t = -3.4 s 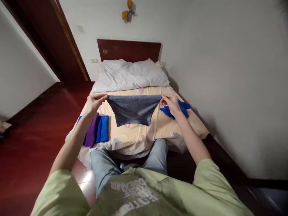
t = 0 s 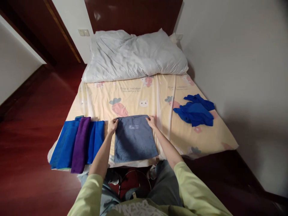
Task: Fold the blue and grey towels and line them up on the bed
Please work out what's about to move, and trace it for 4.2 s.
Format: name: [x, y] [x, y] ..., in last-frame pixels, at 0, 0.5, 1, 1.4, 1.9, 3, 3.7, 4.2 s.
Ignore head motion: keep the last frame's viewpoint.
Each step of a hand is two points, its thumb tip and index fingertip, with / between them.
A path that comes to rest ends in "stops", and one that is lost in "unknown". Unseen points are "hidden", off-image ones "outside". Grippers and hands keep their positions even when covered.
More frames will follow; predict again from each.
left hand: [118, 119]/[118, 119] [116, 116]/[116, 116] [118, 118]/[118, 118] [116, 113]/[117, 112] [123, 116]/[125, 111] [125, 151]/[127, 142] [124, 153]/[127, 145] [116, 160]/[123, 152]
right hand: [145, 117]/[147, 119] [147, 114]/[146, 115] [143, 114]/[144, 116] [144, 110]/[145, 113] [143, 112]/[142, 109] [146, 143]/[144, 136] [149, 144]/[145, 139] [155, 154]/[149, 149]

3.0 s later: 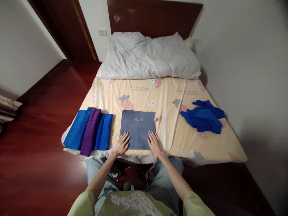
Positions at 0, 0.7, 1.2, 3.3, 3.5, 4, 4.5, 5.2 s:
left hand: [128, 144]/[131, 136] [127, 145]/[131, 139] [119, 150]/[126, 144] [118, 142]/[119, 143] [118, 141]/[119, 142] [119, 142]/[119, 140] [123, 148]/[127, 144] [117, 151]/[125, 144]
right hand: [148, 139]/[147, 132] [152, 141]/[148, 136] [157, 151]/[151, 145] [156, 140]/[155, 141] [156, 140]/[155, 142] [155, 140]/[154, 140] [155, 148]/[151, 143] [156, 150]/[150, 144]

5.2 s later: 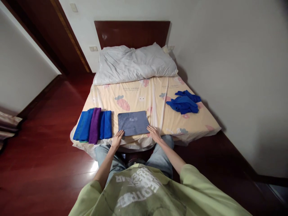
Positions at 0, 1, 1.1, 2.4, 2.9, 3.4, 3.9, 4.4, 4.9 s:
left hand: [119, 138]/[125, 132] [119, 130]/[119, 128] [120, 130]/[119, 128] [122, 135]/[125, 129] [119, 138]/[122, 132] [120, 130]/[119, 128] [120, 130]/[119, 128] [122, 132]/[124, 130] [120, 135]/[124, 130]
right hand: [150, 132]/[145, 129] [149, 125]/[150, 128] [148, 125]/[150, 128] [147, 131]/[143, 125] [150, 132]/[147, 128] [148, 125]/[148, 125] [146, 125]/[148, 125] [146, 128]/[144, 125] [149, 129]/[143, 126]

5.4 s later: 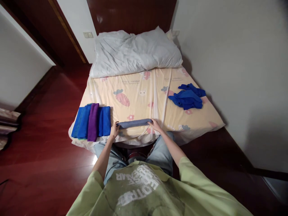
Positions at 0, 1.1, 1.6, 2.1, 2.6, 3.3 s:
grey towel: [134, 124] [134, 121] [134, 132] [114, 128] [101, 124] [100, 123]
left hand: [119, 125]/[119, 122] [121, 126]/[124, 123] [124, 146]/[126, 142] [112, 147]/[116, 142] [104, 140]/[108, 136] [107, 151]/[111, 147]
right hand: [148, 122]/[148, 120] [147, 123]/[144, 120] [148, 125]/[143, 124] [124, 114]/[119, 115] [105, 110]/[102, 112] [131, 116]/[127, 113]

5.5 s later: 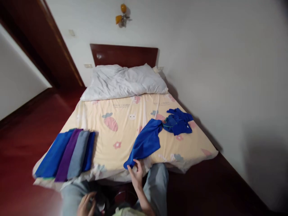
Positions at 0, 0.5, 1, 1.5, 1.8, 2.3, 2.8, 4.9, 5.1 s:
long blue towel: [146, 141] [140, 149] [133, 163] [129, 165] [127, 167] [128, 168] [110, 197] [101, 181] [109, 173]
left hand: [100, 195]/[101, 192] [121, 187]/[122, 180] [100, 197]/[106, 198] [95, 200]/[93, 193] [87, 200]/[86, 198] outside/[83, 215] outside unknown
right hand: [130, 165]/[133, 159] [124, 183]/[128, 170] [113, 197]/[111, 185] [107, 209]/[100, 198] [108, 207]/[102, 205] [86, 215]/outside [133, 192]/[126, 192] [189, 160]/[187, 157] [194, 148]/[195, 146]

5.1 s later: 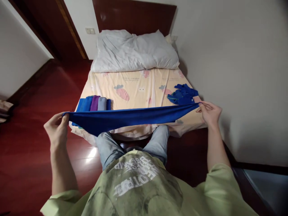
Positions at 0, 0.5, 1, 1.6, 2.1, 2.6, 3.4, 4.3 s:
long blue towel: [133, 118] [139, 114] [147, 116] [150, 100] [145, 98] [145, 112] [142, 115] [145, 114]
left hand: [68, 113]/[67, 114] [73, 107]/[75, 109] [86, 104]/[86, 104] [107, 80]/[106, 83] [109, 102]/[108, 103] [114, 121]/[116, 120] [117, 103]/[118, 102] [117, 102]/[117, 102]
right hand: [198, 103]/[198, 103] [207, 101]/[209, 101] [213, 103]/[214, 103] [201, 86]/[203, 88] [186, 102]/[190, 103] unknown

